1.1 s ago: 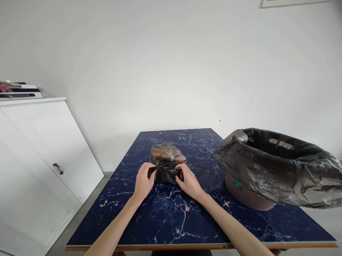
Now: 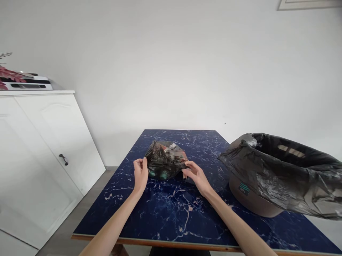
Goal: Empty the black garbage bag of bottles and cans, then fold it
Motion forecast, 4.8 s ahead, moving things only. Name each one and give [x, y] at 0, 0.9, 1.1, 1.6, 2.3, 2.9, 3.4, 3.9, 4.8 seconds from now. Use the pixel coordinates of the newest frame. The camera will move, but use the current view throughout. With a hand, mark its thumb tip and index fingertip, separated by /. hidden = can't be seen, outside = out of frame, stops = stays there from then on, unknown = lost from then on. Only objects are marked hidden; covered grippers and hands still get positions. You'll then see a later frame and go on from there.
black garbage bag: [166, 160] [164, 178] [163, 179] [165, 180] [165, 187] [166, 188] [167, 191] [169, 189] [174, 181]
left hand: [146, 158]/[144, 163] [147, 200]/[151, 200] [156, 207]/[166, 202] [160, 205]/[166, 189] [156, 207]/[160, 208] [167, 193]/[168, 177] unknown
right hand: [183, 169]/[183, 167] [162, 215]/[148, 206] [166, 204]/[156, 188] [173, 185]/[171, 188] [179, 201]/[169, 195] [176, 192]/[166, 176] [176, 169]/[174, 156] [172, 179]/[170, 160] [178, 170]/[177, 158]

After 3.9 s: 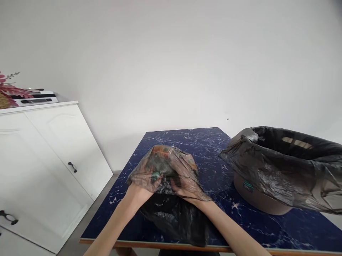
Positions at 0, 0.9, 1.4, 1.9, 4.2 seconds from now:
black garbage bag: [170, 191] [175, 182] stops
clear bottle with teal cap: hidden [130, 180] [122, 168] [122, 166] [124, 164]
clear bottle with teal cap: hidden [166, 166] [166, 166] hidden [106, 186]
right hand: [173, 180]/[170, 161] [178, 170]/[177, 159] [179, 171]/[173, 164] [180, 171]/[175, 166] [182, 176]/[174, 172]

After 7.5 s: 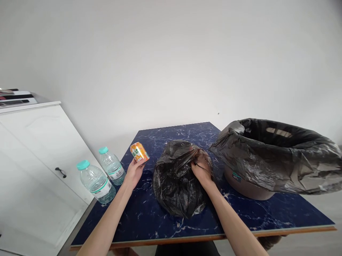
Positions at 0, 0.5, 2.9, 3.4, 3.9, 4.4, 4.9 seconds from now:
black garbage bag: [182, 178] [182, 179] [179, 185] [182, 183] [184, 182] stops
orange soda can: [139, 154] [138, 162] [129, 163] stops
orange soda can: hidden hidden hidden [157, 180] [144, 167] [139, 162] [139, 162]
left hand: [146, 158]/[143, 153] [148, 165]/[132, 156] [158, 167]/[162, 159] [166, 173]/[168, 164] [151, 162]/[163, 160] [150, 160]/[144, 153] [151, 162]/[141, 155]

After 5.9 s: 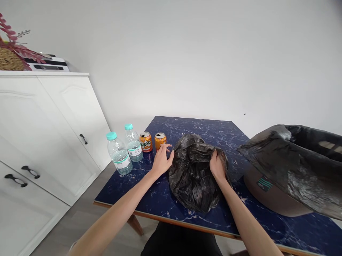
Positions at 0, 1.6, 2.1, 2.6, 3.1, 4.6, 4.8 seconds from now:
black garbage bag: [196, 172] [209, 187] [204, 203] [196, 202] [198, 203] [210, 189] [204, 185]
left hand: [173, 152]/[173, 147] [172, 167]/[175, 165] [141, 199]/[141, 202] [178, 151]/[179, 145] [187, 167]/[187, 158] [154, 180]/[156, 180] [159, 171]/[158, 172]

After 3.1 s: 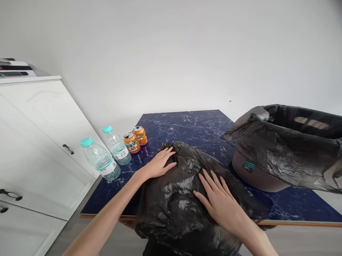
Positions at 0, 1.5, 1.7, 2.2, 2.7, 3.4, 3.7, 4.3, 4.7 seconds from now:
black garbage bag: [190, 198] [197, 183] [194, 179] [194, 178] [197, 175] [191, 175] [191, 174] [180, 183] [186, 199]
left hand: [176, 164]/[176, 154] [142, 183]/[145, 183] [146, 172]/[147, 173] [148, 171]/[147, 160] [162, 182]/[169, 168] [149, 185]/[154, 168] [142, 187]/[149, 175] [190, 231]/[191, 203] [181, 217]/[193, 217]
right hand: [196, 192]/[198, 174] [239, 182]/[236, 165] [187, 223]/[175, 197] [191, 173]/[197, 158] [172, 175]/[174, 162] [196, 166]/[198, 155] [196, 166]/[198, 155] [209, 206]/[203, 192] [216, 231]/[207, 196]

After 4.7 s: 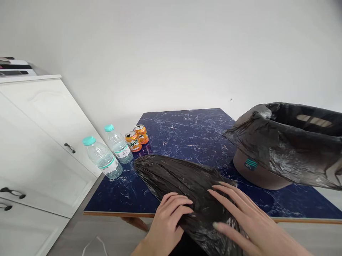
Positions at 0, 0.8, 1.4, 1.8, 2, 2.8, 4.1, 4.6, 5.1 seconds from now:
black garbage bag: [188, 196] [160, 192] [162, 184] [162, 184] [158, 182] [157, 185] [204, 151] [207, 149] [213, 138]
left hand: [183, 214]/[195, 214] [124, 205]/[128, 198] [135, 189]/[126, 175] [156, 204]/[161, 185] [153, 202]/[156, 182] [136, 197]/[135, 177] [135, 195]/[134, 177] stops
right hand: [218, 227]/[208, 193] [185, 200]/[191, 209] [175, 162]/[180, 153] [179, 180]/[178, 154] [165, 197]/[158, 174] [149, 193]/[149, 175] [194, 153]/[196, 145] [185, 165]/[193, 154] [199, 145]/[206, 142]

